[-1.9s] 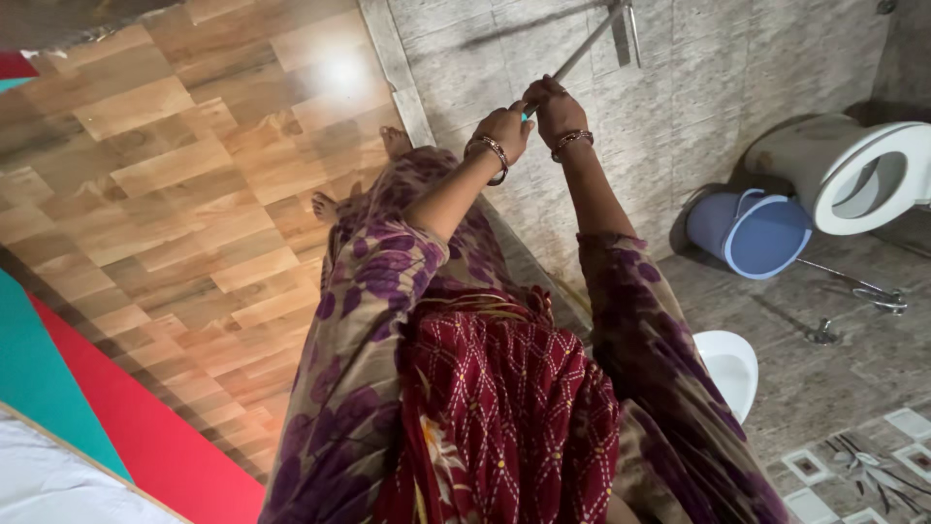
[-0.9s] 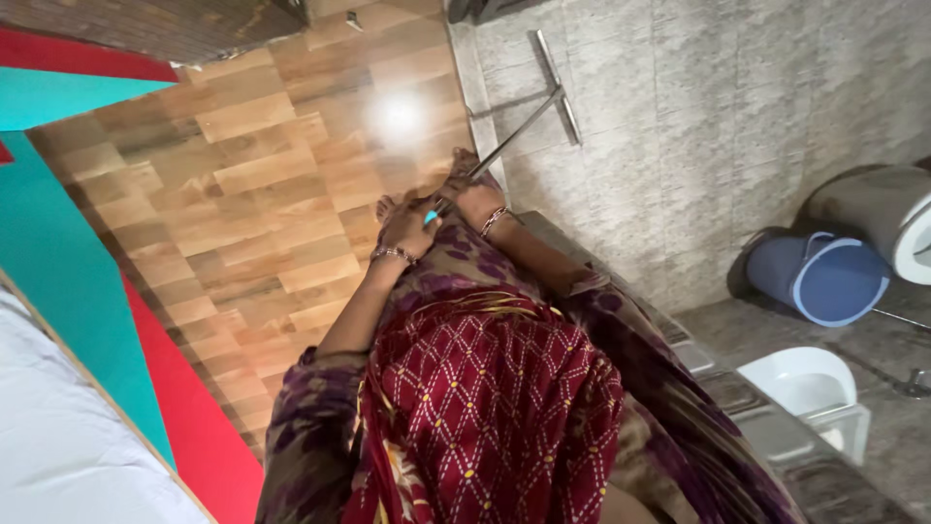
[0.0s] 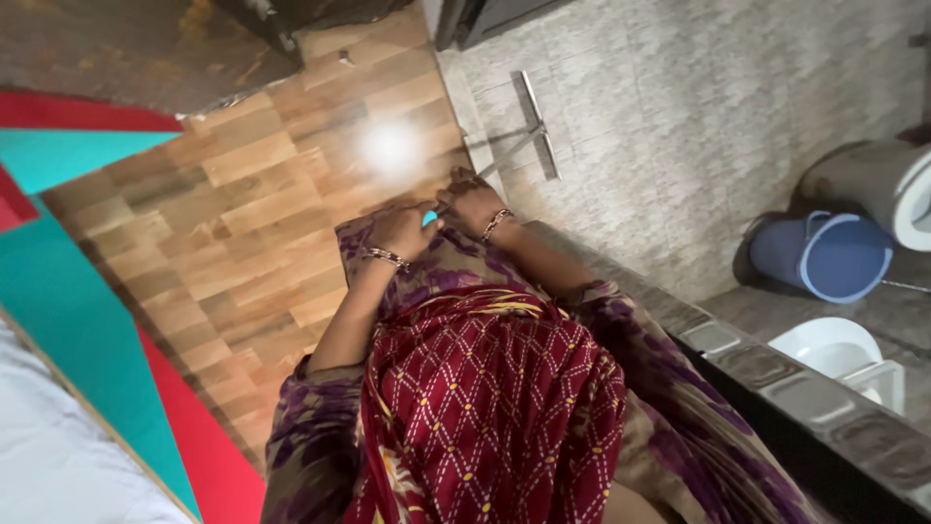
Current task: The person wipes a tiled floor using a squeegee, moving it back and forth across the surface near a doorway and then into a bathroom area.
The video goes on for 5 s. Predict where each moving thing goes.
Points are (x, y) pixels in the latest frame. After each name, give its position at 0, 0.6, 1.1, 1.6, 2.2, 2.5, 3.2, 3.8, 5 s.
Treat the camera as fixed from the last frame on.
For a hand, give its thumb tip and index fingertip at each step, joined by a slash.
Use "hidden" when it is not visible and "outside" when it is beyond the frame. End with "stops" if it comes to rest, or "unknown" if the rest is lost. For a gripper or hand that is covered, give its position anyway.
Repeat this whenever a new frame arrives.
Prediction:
long-handled metal floor squeegee: (518, 150) (675, 93) (660, 94) (569, 122) (453, 176) (457, 178) (647, 167) (592, 144) (537, 145)
left hand: (441, 223)/(434, 209) (622, 151)/(612, 142) (591, 161)/(585, 149) (488, 195)/(487, 180) (385, 252)/(377, 251) (396, 243)/(390, 234) (582, 199)/(577, 189) (502, 193)/(502, 181) (441, 214)/(439, 195)
right hand: (441, 217)/(439, 196) (628, 141)/(618, 139) (603, 144)/(594, 142) (492, 186)/(485, 170) (400, 248)/(394, 225) (406, 234)/(393, 212) (593, 193)/(587, 190) (515, 187)/(508, 177) (460, 214)/(444, 183)

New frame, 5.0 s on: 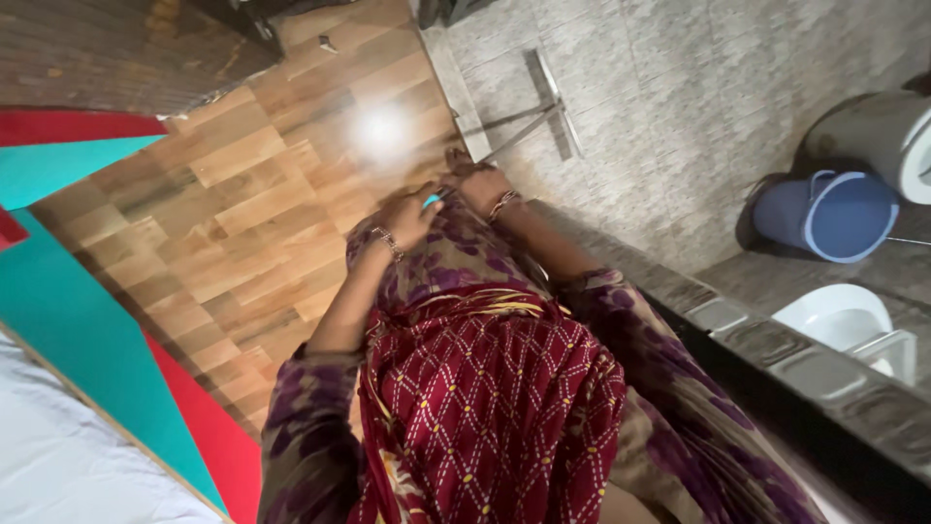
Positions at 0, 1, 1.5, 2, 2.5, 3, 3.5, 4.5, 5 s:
long-handled metal floor squeegee: (529, 128) (550, 107) (458, 170) (494, 147) (652, 25) outside (633, 29) (459, 155) (502, 144)
left hand: (436, 206)/(433, 187) (473, 191)/(471, 175) (384, 268)/(382, 252) (427, 237)/(423, 217) (598, 102)/(594, 89) (646, 58)/(635, 56) (534, 132)/(533, 120) (384, 251)/(374, 233) (416, 226)/(413, 206)
right hand: (456, 204)/(438, 174) (487, 177)/(473, 165) (399, 252)/(381, 233) (437, 213)/(419, 203) (609, 90)/(598, 85) (648, 55)/(647, 34) (563, 111)/(557, 95) (397, 235)/(389, 220) (428, 214)/(430, 202)

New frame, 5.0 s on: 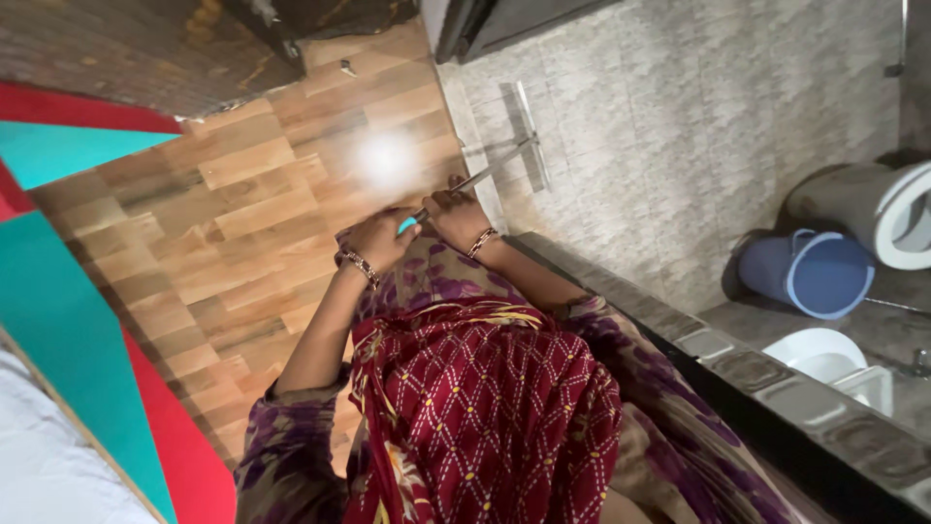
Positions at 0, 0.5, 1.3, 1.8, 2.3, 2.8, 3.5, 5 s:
long-handled metal floor squeegee: (505, 159) (637, 136) (554, 146) (452, 192) (498, 190) (644, 150) (582, 142) (651, 87)
left hand: (418, 227)/(416, 209) (586, 178)/(576, 171) (473, 195)/(476, 184) (371, 251)/(371, 236) (419, 241)/(421, 225) (567, 191)/(568, 176) (496, 185)/(498, 170) (581, 133)/(582, 130)
right hand: (430, 219)/(433, 208) (591, 169)/(588, 160) (489, 187)/(482, 170) (394, 241)/(387, 228) (430, 233)/(426, 220) (579, 186)/(577, 177) (505, 181)/(504, 165) (591, 136)/(574, 138)

